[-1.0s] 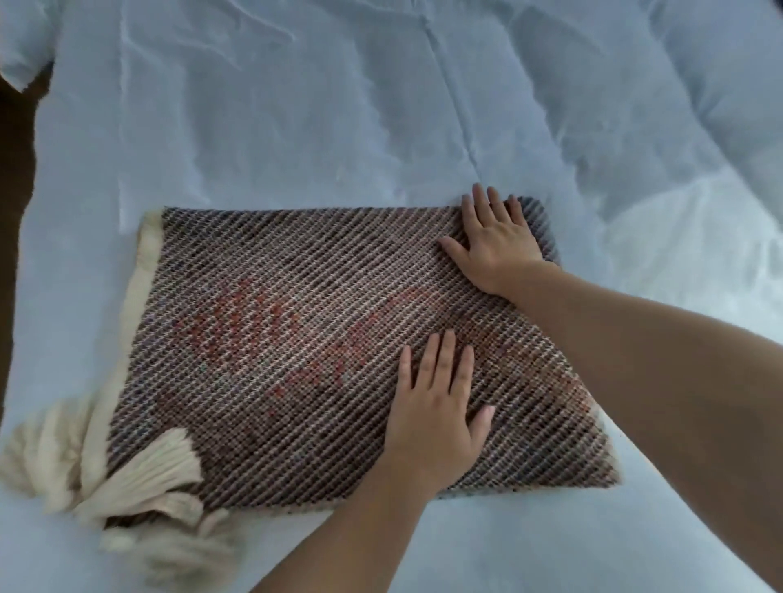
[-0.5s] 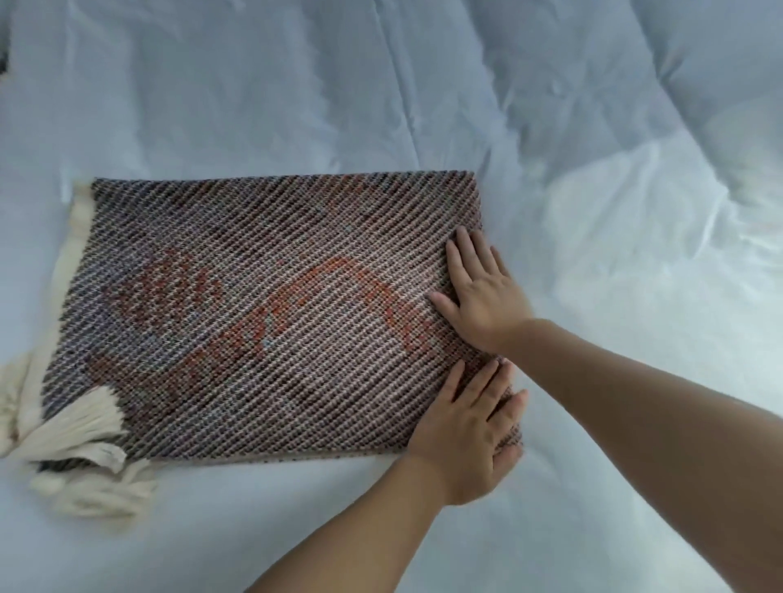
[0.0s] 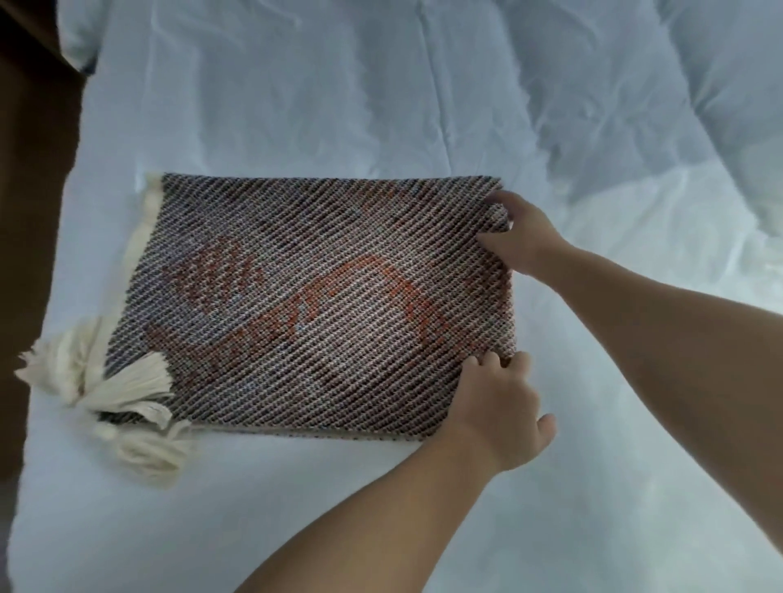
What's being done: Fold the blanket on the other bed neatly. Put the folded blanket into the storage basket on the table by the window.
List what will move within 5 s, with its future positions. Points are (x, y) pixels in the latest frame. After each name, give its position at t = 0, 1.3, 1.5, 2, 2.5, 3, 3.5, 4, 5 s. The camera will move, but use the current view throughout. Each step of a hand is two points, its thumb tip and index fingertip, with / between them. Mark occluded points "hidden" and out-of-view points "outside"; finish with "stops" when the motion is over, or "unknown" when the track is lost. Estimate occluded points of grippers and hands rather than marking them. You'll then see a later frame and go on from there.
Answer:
woven patterned blanket with cream tassels: (321, 303) (220, 318) (240, 317) (259, 311) (249, 303) (257, 310) (246, 305) outside hidden
left hand: (551, 417)/(514, 411) (59, 409)/(73, 385) (87, 389)/(98, 370) (161, 313)/(152, 275) (152, 339)/(121, 299) (143, 244)/(147, 246) (103, 219)/(114, 204) unknown
right hand: (482, 234)/(483, 198) (99, 204)/(104, 189) (119, 220)/(131, 206) (237, 217)/(279, 177) (209, 403)/(266, 364) (268, 259)/(296, 257) (259, 241)/(289, 226) unknown

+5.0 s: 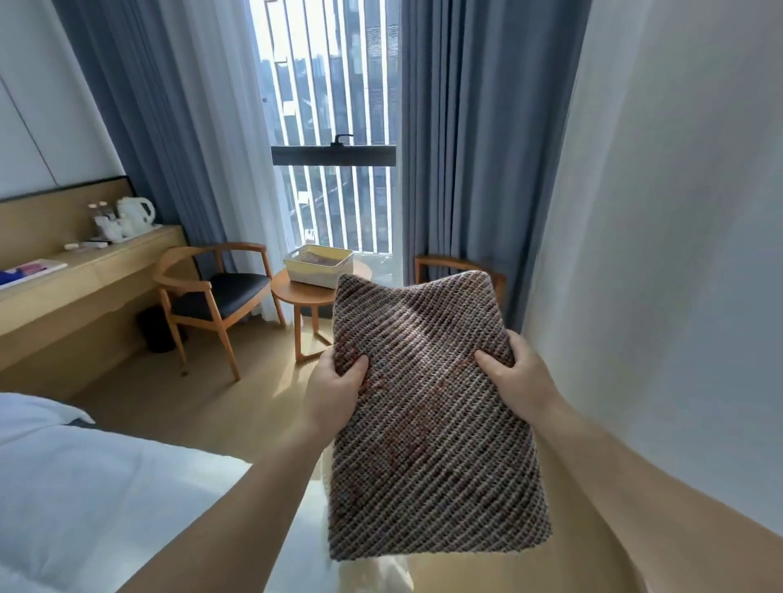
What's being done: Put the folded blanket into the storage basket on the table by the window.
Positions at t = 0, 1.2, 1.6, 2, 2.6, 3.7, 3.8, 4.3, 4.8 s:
woven patterned blanket with cream tassels: (431, 413) (394, 241) (365, 231) (333, 212) (330, 206) (323, 247) (323, 251) (321, 253) (322, 261)
left hand: (368, 355)/(359, 344) (365, 221)/(360, 217) (337, 213)/(331, 211) (310, 196)/(306, 196) (311, 189)/(307, 189) (303, 244)/(297, 252) (302, 247)/(295, 257) (299, 251)/(289, 247) (304, 256)/(292, 256)
right hand: (476, 350)/(485, 330) (406, 216)/(407, 211) (374, 207)/(375, 204) (342, 193)/(344, 190) (337, 188)/(338, 186) (319, 235)/(318, 235) (319, 239)/(317, 239) (318, 245)/(314, 239) (311, 253)/(307, 250)

